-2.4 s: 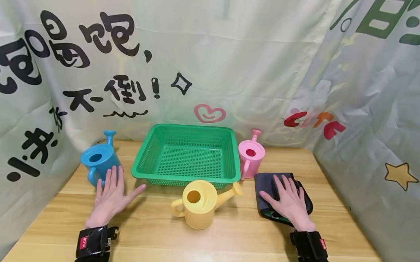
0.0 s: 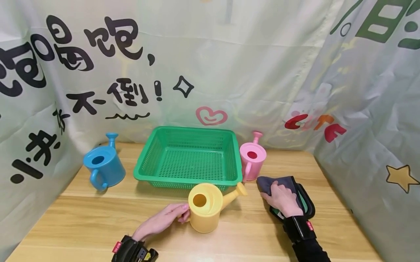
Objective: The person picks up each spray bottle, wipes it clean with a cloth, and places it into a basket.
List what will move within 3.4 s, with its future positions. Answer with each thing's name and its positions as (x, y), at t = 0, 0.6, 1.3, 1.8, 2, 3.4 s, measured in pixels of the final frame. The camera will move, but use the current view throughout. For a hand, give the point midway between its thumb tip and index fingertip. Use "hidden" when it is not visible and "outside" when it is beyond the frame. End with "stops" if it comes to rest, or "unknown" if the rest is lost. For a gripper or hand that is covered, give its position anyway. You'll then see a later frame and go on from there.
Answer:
yellow watering can: (205, 208) (206, 207) (203, 197) (212, 186) (216, 183) (230, 166)
dark gray cloth: (285, 192) (288, 194) (293, 186) (270, 177) (254, 174) (255, 163)
left hand: (188, 216) (190, 216) (182, 209) (194, 202) (199, 200) (228, 201)
right hand: (274, 190) (279, 195) (300, 183) (278, 183) (260, 177) (259, 167)

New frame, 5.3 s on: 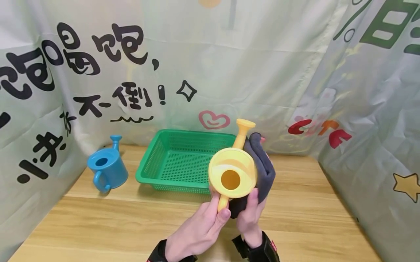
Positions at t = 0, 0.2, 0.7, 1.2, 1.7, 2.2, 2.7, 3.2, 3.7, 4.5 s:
yellow watering can: (232, 172) (236, 174) (225, 167) (230, 169) (223, 165) (230, 170) (222, 166) (227, 167) (222, 166) (218, 163)
dark gray cloth: (262, 171) (265, 169) (254, 172) (258, 170) (249, 170) (259, 168) (250, 169) (254, 170) (248, 170) (241, 170)
left hand: (236, 205) (237, 208) (231, 195) (233, 200) (229, 193) (235, 201) (229, 201) (230, 205) (229, 204) (225, 198)
right hand: (260, 178) (261, 174) (252, 182) (250, 177) (246, 181) (255, 174) (245, 177) (253, 171) (246, 178) (241, 180)

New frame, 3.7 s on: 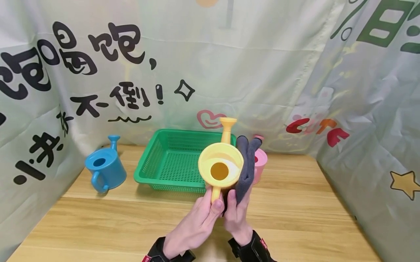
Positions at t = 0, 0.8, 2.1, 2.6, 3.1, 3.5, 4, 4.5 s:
dark gray cloth: (246, 169) (239, 169) (237, 168) (245, 169) (237, 167) (240, 167) (241, 169) (244, 168)
right hand: (244, 178) (239, 180) (234, 182) (246, 168) (234, 180) (237, 182) (246, 168) (247, 172)

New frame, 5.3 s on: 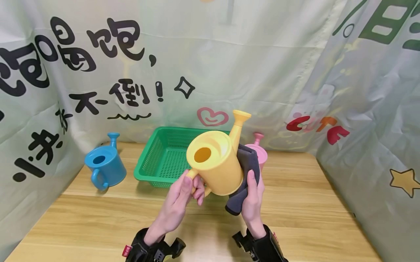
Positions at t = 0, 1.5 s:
yellow watering can: (217, 162) (211, 175)
left hand: (198, 185) (181, 177)

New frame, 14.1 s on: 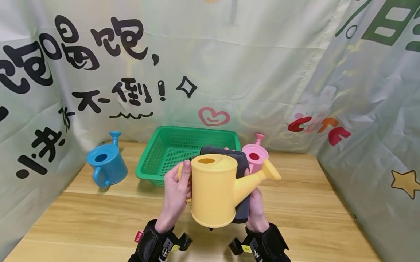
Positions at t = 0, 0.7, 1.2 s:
yellow watering can: (215, 189) (215, 192) (204, 177)
dark gray cloth: hidden (239, 174) (230, 196)
left hand: (193, 171) (196, 168) (182, 164)

